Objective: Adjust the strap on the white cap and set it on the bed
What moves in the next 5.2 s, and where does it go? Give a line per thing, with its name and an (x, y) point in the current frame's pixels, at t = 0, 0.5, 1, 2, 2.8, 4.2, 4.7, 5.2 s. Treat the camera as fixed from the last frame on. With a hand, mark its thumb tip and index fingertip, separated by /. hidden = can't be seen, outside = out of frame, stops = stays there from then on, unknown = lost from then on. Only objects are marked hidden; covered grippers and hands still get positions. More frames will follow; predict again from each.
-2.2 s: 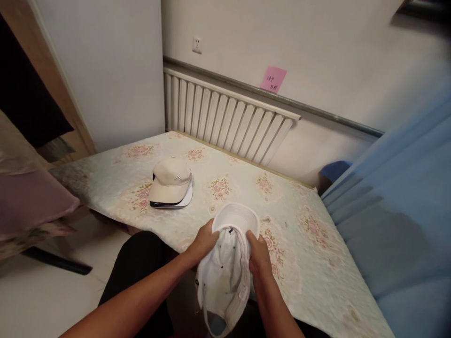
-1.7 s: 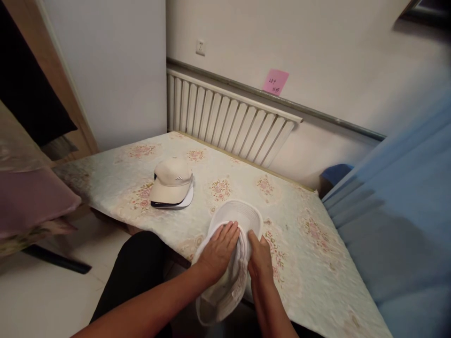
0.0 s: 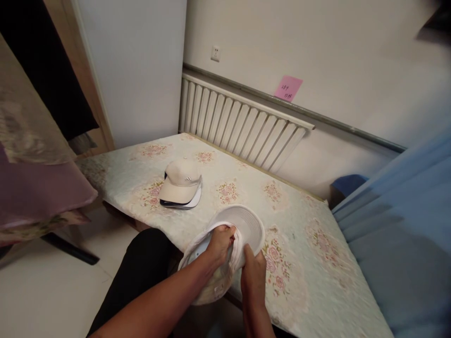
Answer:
white baseball cap: (224, 252) (222, 252) (223, 254) (224, 255) (238, 251) (242, 233) (239, 231) (240, 228)
right hand: (249, 244)/(246, 234) (245, 247)/(243, 236) (246, 248)/(246, 238) (248, 249)/(248, 239) (263, 244)/(263, 236) (262, 236)/(263, 234) (225, 259)/(226, 253) (242, 249)/(240, 252)

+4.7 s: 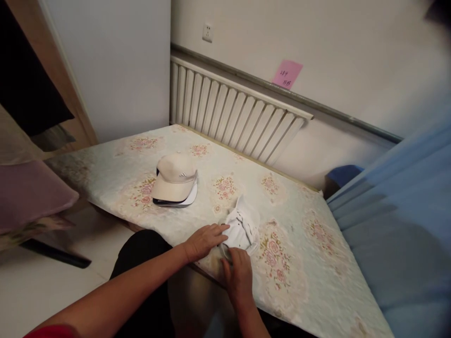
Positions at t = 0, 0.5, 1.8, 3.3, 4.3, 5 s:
white baseball cap: (239, 228) (240, 225) (231, 219) (227, 217) (229, 220) (230, 219)
left hand: (219, 242)/(227, 241) (229, 232)/(234, 234) (226, 231)/(229, 225) (230, 229)/(230, 223) (226, 221)/(229, 215) (227, 220)/(230, 214)
right hand: (226, 258)/(226, 252) (243, 247)/(241, 250) (232, 226)/(234, 232) (228, 219)/(232, 222) (239, 218)/(239, 217) (234, 214)/(237, 221)

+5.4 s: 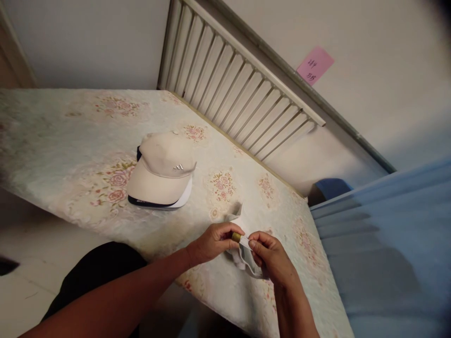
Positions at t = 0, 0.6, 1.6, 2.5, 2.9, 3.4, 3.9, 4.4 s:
right hand: (249, 240)/(250, 247) (248, 239)/(248, 246) (245, 240)/(247, 246) (243, 241)/(246, 248) (241, 240)/(241, 245) (244, 245)/(245, 240) (245, 242)/(246, 240) (246, 249)/(245, 245)

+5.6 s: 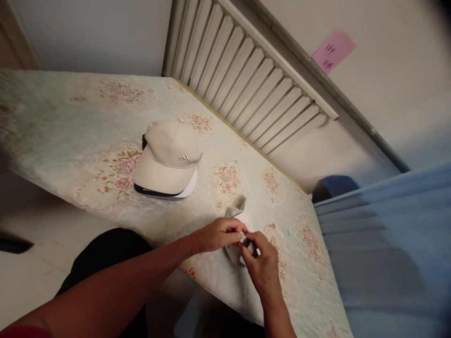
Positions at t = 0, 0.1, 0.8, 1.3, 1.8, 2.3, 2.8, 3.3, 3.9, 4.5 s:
white baseball cap: (237, 233) (237, 233) (236, 240) (236, 242) (235, 243) (235, 245) (230, 245) (228, 245) (228, 247) (233, 243)
left hand: (242, 237)/(238, 241) (241, 236)/(236, 240) (232, 241)/(241, 244) (231, 236)/(233, 238) (229, 234)/(232, 235) (227, 227)/(232, 233) (230, 226)/(233, 232) (229, 228)/(234, 233) (228, 229)/(234, 232) (239, 233)/(237, 233)
right hand: (241, 243)/(240, 239) (242, 244)/(242, 243) (244, 259)/(244, 243) (251, 261)/(248, 264) (252, 265)/(247, 263) (251, 272)/(246, 268) (234, 253)/(230, 253) (236, 254)/(232, 252) (237, 257)/(233, 256) (237, 249)/(237, 258)

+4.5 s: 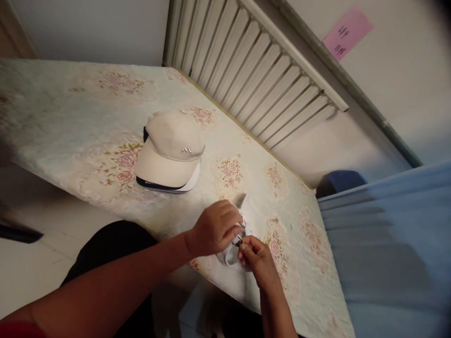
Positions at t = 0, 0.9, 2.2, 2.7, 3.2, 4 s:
left hand: (242, 227)/(240, 227) (246, 248)/(253, 229) (243, 246)/(246, 232) (235, 236)/(245, 233) (230, 235)/(242, 234) (230, 237)/(243, 235)
right hand: (240, 243)/(240, 252) (251, 237)/(247, 243) (240, 235)/(240, 236) (243, 239)/(243, 239) (247, 242)/(246, 244) (246, 242)/(247, 247)

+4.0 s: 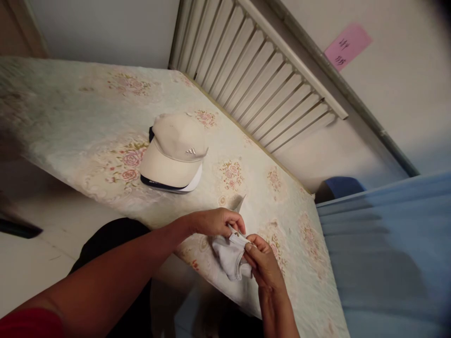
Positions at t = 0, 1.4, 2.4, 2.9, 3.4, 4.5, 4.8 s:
white baseball cap: (233, 245) (231, 246) (275, 234) (325, 275) (297, 282) (278, 279) (278, 280)
left hand: (231, 238)/(243, 236) (231, 240)/(240, 240) (216, 206)/(217, 208) (216, 216)/(219, 219) (244, 252)/(243, 251) (242, 278)/(242, 274) (246, 280)/(242, 274)
right hand: (246, 243)/(247, 248) (237, 249)/(240, 250) (310, 231)/(307, 228) (328, 262)/(330, 259) (279, 270)/(282, 268) (264, 275)/(265, 273) (263, 279)/(261, 267)

